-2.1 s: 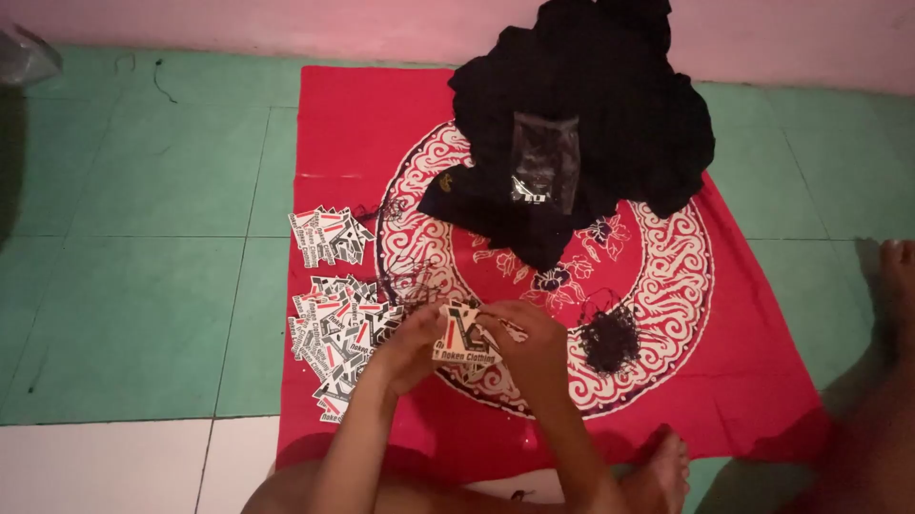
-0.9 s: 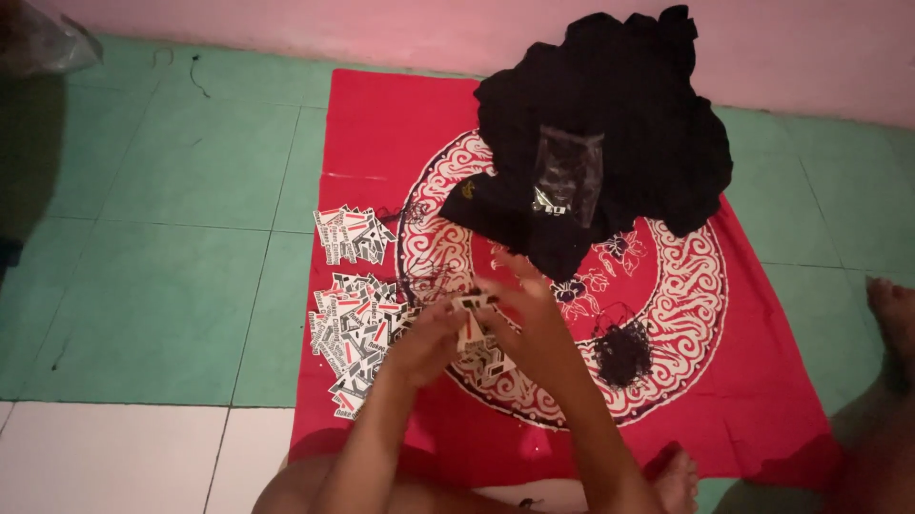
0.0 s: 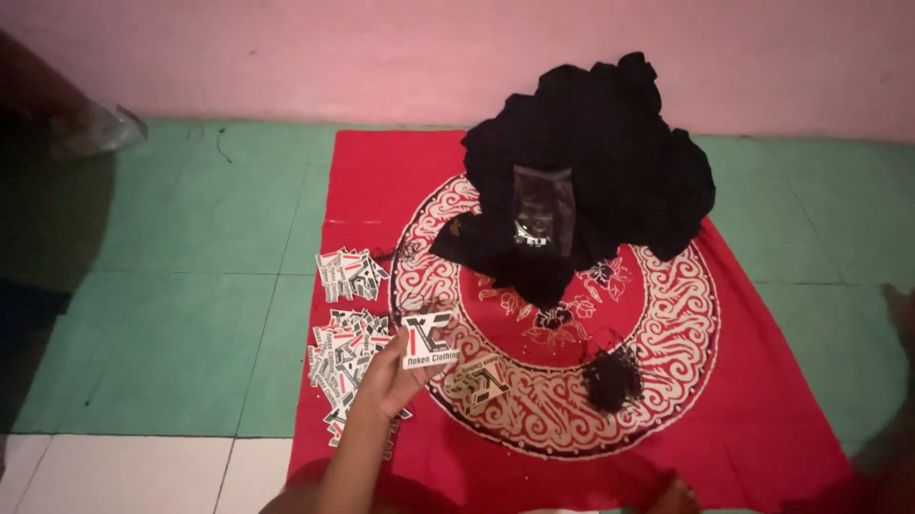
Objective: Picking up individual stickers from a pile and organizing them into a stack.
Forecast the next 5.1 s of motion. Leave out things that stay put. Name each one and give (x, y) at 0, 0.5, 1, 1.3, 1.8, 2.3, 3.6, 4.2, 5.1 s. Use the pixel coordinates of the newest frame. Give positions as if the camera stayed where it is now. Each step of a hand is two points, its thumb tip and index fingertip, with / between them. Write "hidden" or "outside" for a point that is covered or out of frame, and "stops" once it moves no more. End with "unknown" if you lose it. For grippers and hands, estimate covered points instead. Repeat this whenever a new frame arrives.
small stack of logo stickers: (429, 341) (426, 330) (430, 328) (436, 330) (422, 348) (426, 343) (386, 334) (435, 365) (440, 377)
left hand: (402, 322)/(429, 324) (402, 317)/(423, 316) (409, 318)/(434, 308) (419, 322)/(439, 313) (399, 332)/(421, 329) (399, 325)/(425, 329) (356, 322)/(386, 318) (412, 345)/(445, 340) (419, 370)/(441, 353)

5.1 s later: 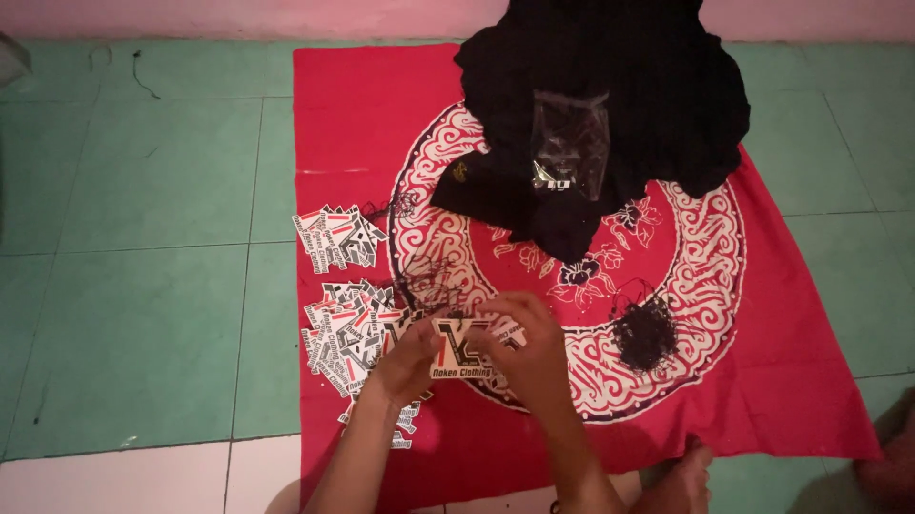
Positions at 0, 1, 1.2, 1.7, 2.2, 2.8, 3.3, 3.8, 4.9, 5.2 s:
small stack of logo stickers: (459, 348) (437, 322) (445, 326) (443, 332) (449, 337) (446, 335) (441, 335) (433, 339) (444, 355) (452, 350)
left hand: (431, 338)/(451, 314) (411, 320)/(449, 294) (422, 326)/(459, 303) (418, 330)/(456, 300) (421, 323)/(455, 304) (418, 322)/(451, 299) (414, 325)/(445, 303) (407, 327)/(436, 322) (437, 334)/(458, 330) (440, 339)/(446, 314)
right hand: (467, 332)/(479, 309) (446, 379)/(478, 366) (441, 366)/(448, 355) (494, 340)/(492, 343) (492, 312)/(496, 311) (502, 309)/(506, 306) (508, 306)/(509, 305) (498, 309)/(502, 301) (462, 378)/(457, 381) (477, 361)/(476, 365)

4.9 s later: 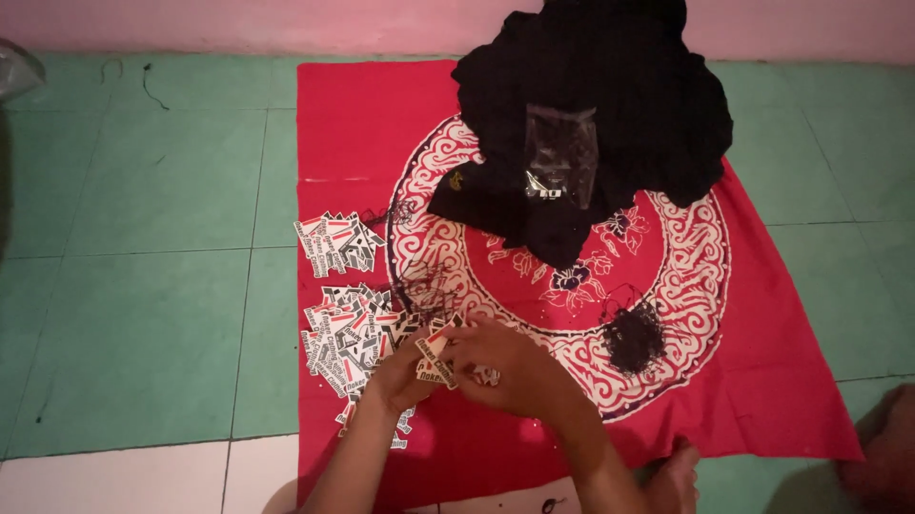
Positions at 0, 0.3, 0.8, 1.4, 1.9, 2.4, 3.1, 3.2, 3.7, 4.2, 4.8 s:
small stack of logo stickers: (440, 356) (448, 351) (447, 370) (456, 350) (448, 351) (450, 360) (444, 397) (444, 397) (455, 403) (453, 383) (456, 351)
left hand: (433, 337)/(454, 333) (437, 342)/(443, 319) (432, 378)/(457, 343) (441, 336)/(466, 320) (436, 345)/(460, 321) (447, 358)/(463, 352) (443, 416)/(409, 378) (440, 410)/(408, 375) (435, 404)/(458, 380) (420, 381)/(452, 352) (422, 344)/(435, 318)
right hand: (457, 375)/(453, 378) (471, 357)/(471, 362) (504, 291)/(509, 290) (448, 378)/(439, 319) (444, 380)/(445, 324) (441, 426)/(441, 305) (470, 391)/(462, 384) (474, 381)/(470, 380) (475, 354)/(467, 347) (477, 374)/(449, 339) (477, 347)/(465, 312)

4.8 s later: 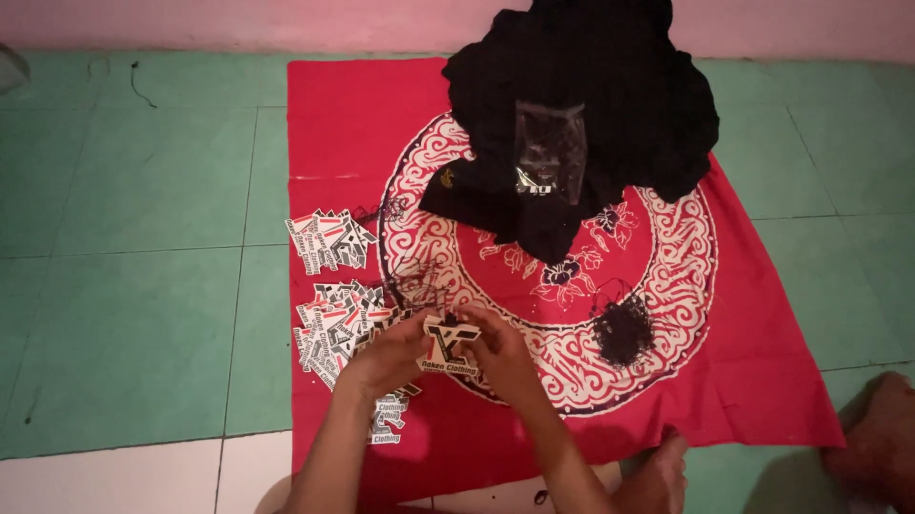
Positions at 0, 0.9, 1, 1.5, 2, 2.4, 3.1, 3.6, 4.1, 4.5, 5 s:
small stack of logo stickers: (449, 347) (441, 335) (438, 333) (429, 324) (426, 316) (437, 318) (450, 328) (467, 331) (491, 358) (578, 329) (628, 344)
left hand: (415, 341)/(428, 315) (434, 316)/(446, 303) (442, 315)/(451, 305) (431, 304)/(433, 300) (424, 298)/(420, 293) (457, 315)/(440, 292) (438, 295)/(452, 301) (462, 313)/(468, 308) (498, 335)/(495, 314) (512, 146)/(532, 96) (545, 123)/(537, 131)
right hand: (469, 342)/(457, 309) (465, 319)/(450, 327) (463, 315)/(446, 330) (455, 309)/(441, 329) (440, 346)/(434, 362) (447, 352)/(452, 355) (443, 334)/(447, 328) (460, 344)/(469, 307) (488, 366)/(474, 357) (583, 337)/(577, 324) (634, 354)/(628, 338)

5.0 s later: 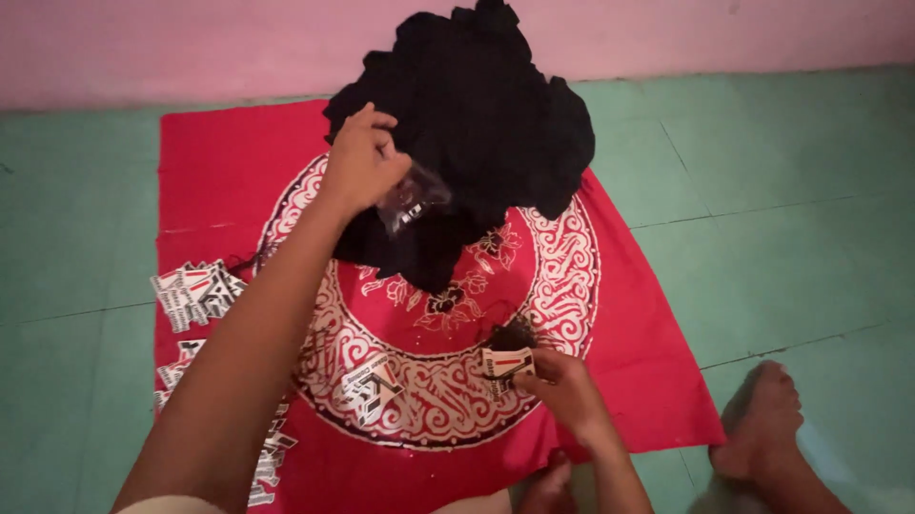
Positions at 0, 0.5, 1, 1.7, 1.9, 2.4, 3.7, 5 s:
small stack of logo stickers: (509, 368) (488, 376) (409, 318) (365, 317) (370, 316) hidden hidden (386, 294)
clear plastic bag: (410, 196) (393, 306) (384, 321) (365, 321) (366, 318) (364, 316) (374, 323) (382, 298)
left hand: (398, 160)/(390, 169) (374, 268)/(391, 287) (361, 325)/(377, 287) (340, 325)/(362, 290) (349, 319)/(365, 292) (350, 312)/(369, 292) (372, 318)/(382, 299) (363, 310)/(367, 280)
right hand: (514, 378)/(510, 362) (494, 382)/(485, 370) (403, 345)/(425, 316) (384, 309)/(374, 304) (390, 299)/(388, 299) (369, 296)/(374, 299) (381, 308)/(389, 315) (414, 283)/(399, 275)

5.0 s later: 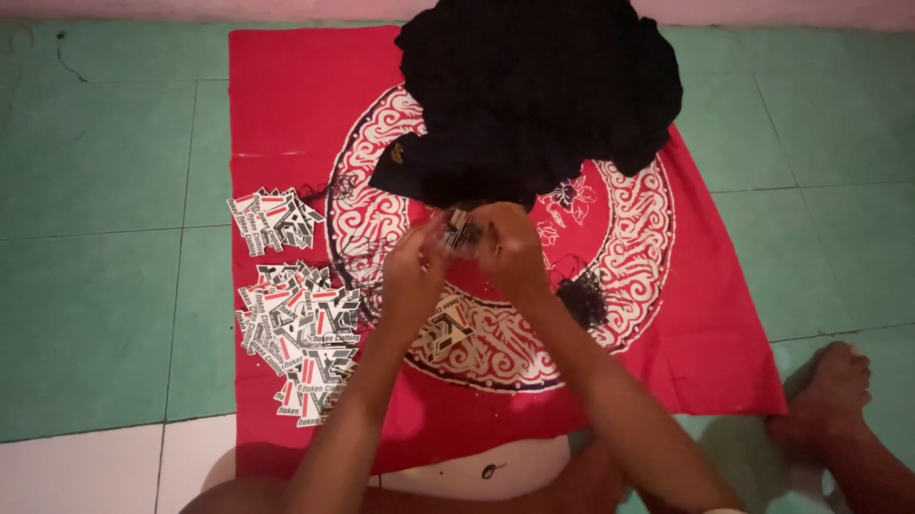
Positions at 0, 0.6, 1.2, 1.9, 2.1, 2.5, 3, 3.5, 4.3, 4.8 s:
small stack of logo stickers: (460, 234) (462, 239) (411, 168) (499, 140) (492, 143) (485, 158) stops
clear plastic bag: (459, 237) (456, 236) (402, 162) (497, 113) (488, 117) (495, 125) stops
single logo sticker: hidden hidden hidden hidden hidden hidden (326, 312) (355, 336) (368, 340) (366, 340)
left hand: (440, 247)/(446, 217) (447, 261)/(431, 222) (278, 266)/(283, 251) (283, 269)/(290, 259) (292, 273)/(295, 260) (274, 289)/(278, 264) (288, 282)/(292, 263) (354, 315)/(357, 309) (367, 352)/(386, 310) (359, 339)/(380, 325)
right hand: (487, 226)/(473, 216) (441, 247)/(450, 205) (387, 177)/(414, 130) (479, 137)/(537, 117) (457, 158)/(545, 114) (417, 312)/(430, 278) (332, 375)/(346, 341) (379, 340)/(390, 323) (375, 345)/(385, 318) (378, 327)/(385, 292)

